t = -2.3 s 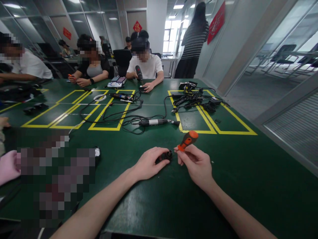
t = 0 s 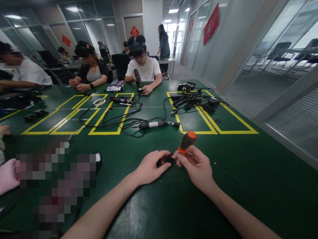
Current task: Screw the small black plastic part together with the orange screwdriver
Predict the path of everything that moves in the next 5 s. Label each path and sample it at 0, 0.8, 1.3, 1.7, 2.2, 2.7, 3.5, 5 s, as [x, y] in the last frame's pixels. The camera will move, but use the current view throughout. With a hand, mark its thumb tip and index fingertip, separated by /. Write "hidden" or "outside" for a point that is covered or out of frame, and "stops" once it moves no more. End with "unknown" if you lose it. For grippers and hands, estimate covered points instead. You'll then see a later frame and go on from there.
right hand: [176, 154]/[177, 154] [179, 153]/[176, 155] [177, 154]/[176, 157] [179, 154]/[176, 152] [178, 154]/[175, 157] [179, 153]/[175, 156] [177, 155]/[176, 154] [181, 150]/[178, 155]

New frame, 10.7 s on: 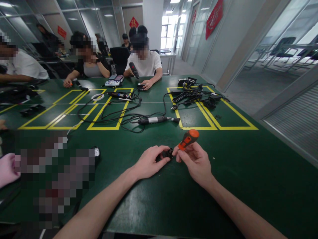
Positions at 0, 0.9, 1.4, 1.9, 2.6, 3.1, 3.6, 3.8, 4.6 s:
orange and black screwdriver: [186, 141] [186, 137] [187, 137] [189, 138] [188, 139] [188, 137] [188, 137] [192, 138] [191, 139]

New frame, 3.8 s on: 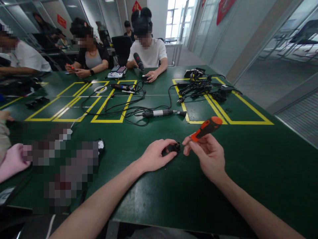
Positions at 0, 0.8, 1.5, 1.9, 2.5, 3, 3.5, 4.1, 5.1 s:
orange and black screwdriver: [202, 131] [200, 133] [200, 130] [204, 128] [198, 131] [198, 129] [191, 138] [184, 130] [183, 135]
small black plastic part: [172, 149] [173, 149] [175, 148] [172, 149] [172, 147] [177, 151] [177, 151] [175, 149] [177, 154]
left hand: [175, 154]/[177, 146] [176, 157]/[178, 145] [174, 159]/[179, 141] [177, 157]/[178, 143] [176, 152]/[178, 144] [176, 136]/[179, 119] [209, 128]/[229, 128] [206, 127]/[182, 131] [189, 132]/[193, 125]
right hand: [189, 141]/[190, 141] [187, 142]/[184, 144] [189, 140]/[185, 142] [189, 139]/[189, 141] [185, 140]/[187, 142] [185, 140]/[182, 143] [184, 142]/[185, 151] [174, 153]/[171, 146] [175, 155]/[174, 150]

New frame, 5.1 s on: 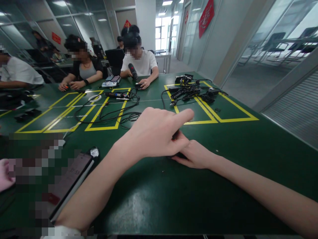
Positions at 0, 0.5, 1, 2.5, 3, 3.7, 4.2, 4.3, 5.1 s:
orange and black screwdriver: [176, 135] [177, 136] [176, 135] hidden [177, 141] [176, 137] [175, 138] [177, 124] [172, 131]
small black plastic part: [174, 156] [178, 156] [177, 156] [181, 157] [182, 156] [183, 155] [181, 154] [177, 153] [175, 151]
left hand: [181, 131]/[184, 124] [180, 134]/[180, 132] [178, 132]/[178, 131] [182, 128]/[196, 127] [183, 130]/[193, 128] [182, 129]/[192, 127] [180, 128]/[190, 128] [180, 126]/[191, 126] [178, 124]/[188, 122]
right hand: [172, 158]/[171, 152] [172, 157]/[169, 149] [173, 156]/[168, 148] [177, 157]/[169, 155] [176, 157]/[169, 153] [175, 154]/[169, 150] [175, 155]/[167, 149] [175, 155]/[166, 147] [175, 155]/[164, 143]

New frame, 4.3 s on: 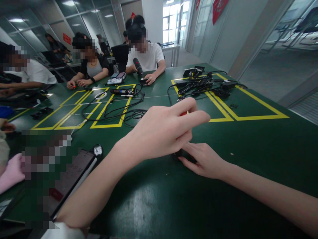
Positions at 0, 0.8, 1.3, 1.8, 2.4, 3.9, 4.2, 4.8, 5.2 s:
orange and black screwdriver: [183, 123] [177, 131] [176, 135] [177, 138] [183, 115] [183, 116] [184, 117] [180, 138] [180, 138]
left hand: [186, 126]/[200, 125] [184, 124]/[196, 120] [184, 128]/[195, 125] [183, 131]/[196, 128] [187, 126]/[197, 126] [188, 126]/[201, 123] [187, 127]/[203, 123] [187, 128]/[212, 117] [187, 128]/[208, 121]

